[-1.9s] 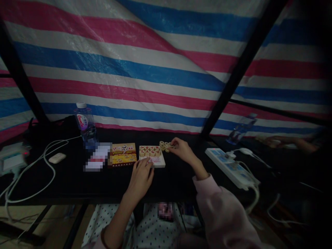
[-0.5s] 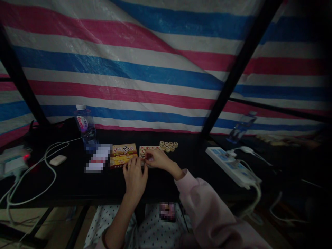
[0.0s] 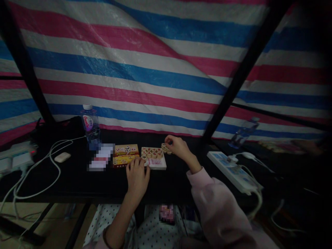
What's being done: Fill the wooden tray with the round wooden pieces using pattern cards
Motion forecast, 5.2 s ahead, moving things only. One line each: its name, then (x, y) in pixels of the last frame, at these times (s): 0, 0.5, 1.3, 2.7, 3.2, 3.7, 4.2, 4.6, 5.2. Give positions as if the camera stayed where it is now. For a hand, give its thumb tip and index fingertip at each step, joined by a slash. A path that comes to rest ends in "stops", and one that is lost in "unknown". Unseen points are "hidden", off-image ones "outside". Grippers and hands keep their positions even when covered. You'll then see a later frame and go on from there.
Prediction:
round wooden chess piece: (175, 150) (175, 149) (172, 142) (151, 157) stops
round wooden chess piece: (178, 147) (178, 147) (178, 147) (178, 147) (178, 147) (177, 147) (172, 143) (157, 158) (156, 159)
right hand: (167, 144)/(165, 142) (174, 152)/(174, 149) (170, 145)/(171, 142) (151, 163)/(153, 157) (156, 151)/(157, 150) (177, 150)/(175, 143) (170, 147)/(170, 140) (157, 162)/(159, 159) (159, 162)/(161, 167)

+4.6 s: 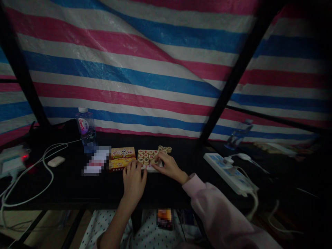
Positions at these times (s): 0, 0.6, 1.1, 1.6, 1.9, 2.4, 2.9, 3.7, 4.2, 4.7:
round wooden chess piece: (165, 153) (165, 153) (165, 153) (165, 153) (165, 153) (166, 153) (166, 154) (158, 159) stops
right hand: (153, 165)/(156, 162) (155, 165)/(157, 170) (154, 166)/(154, 168) (155, 164)/(154, 167) (162, 155)/(160, 149) (167, 157)/(167, 149) (166, 155)/(167, 153) (159, 162)/(160, 159) (158, 163)/(159, 161) (158, 161)/(158, 164)

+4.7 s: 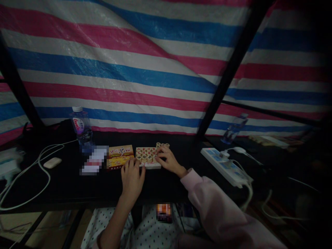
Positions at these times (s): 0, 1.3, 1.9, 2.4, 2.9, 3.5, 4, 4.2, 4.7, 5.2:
round wooden chess piece: (167, 145) (167, 145) (140, 159) (139, 161) stops
round wooden chess piece: (163, 145) (163, 145) (163, 145) (163, 145) (163, 145) (159, 146) (144, 162) stops
left hand: (141, 166)/(142, 163) (138, 165)/(138, 157) (137, 167)/(134, 155) (141, 166)/(134, 156) (141, 166)/(136, 159) stops
right hand: (156, 157)/(156, 160) (169, 148)/(166, 144) (138, 158)/(143, 153) (141, 155)/(142, 158) (165, 147)/(162, 139) (155, 152)/(158, 147) (140, 158)/(147, 156) (141, 155)/(145, 158) (162, 147)/(158, 145) (159, 151)/(158, 149)

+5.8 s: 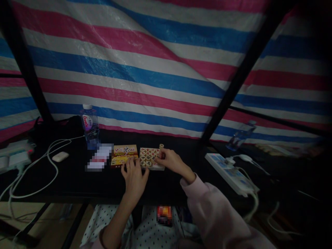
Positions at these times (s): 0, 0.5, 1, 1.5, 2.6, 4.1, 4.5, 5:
round wooden chess piece: (161, 147) (161, 147) (161, 147) (161, 147) (161, 147) (167, 154) (163, 160) (161, 162)
right hand: (156, 159)/(161, 159) (155, 164)/(156, 165) (156, 167)/(153, 162) (156, 166)/(154, 162) (153, 162)/(149, 158) (166, 157)/(163, 155) (163, 164)/(160, 158) (160, 165)/(159, 160)

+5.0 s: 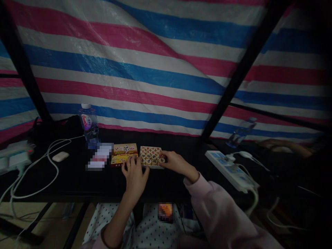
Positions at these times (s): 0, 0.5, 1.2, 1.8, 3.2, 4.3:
orange and yellow box lid: (124, 154) (124, 154) (124, 154) (126, 154) (126, 155) (155, 153)
left hand: (145, 165)/(142, 157) (145, 165)/(142, 158) (137, 166)/(131, 154) (132, 165)/(132, 157) (132, 162)/(127, 154) (159, 165)/(157, 154)
right hand: (161, 164)/(159, 158) (162, 163)/(160, 161) (161, 171)/(159, 163) (162, 166)/(161, 158) (162, 166)/(162, 158) (168, 167)/(167, 155)

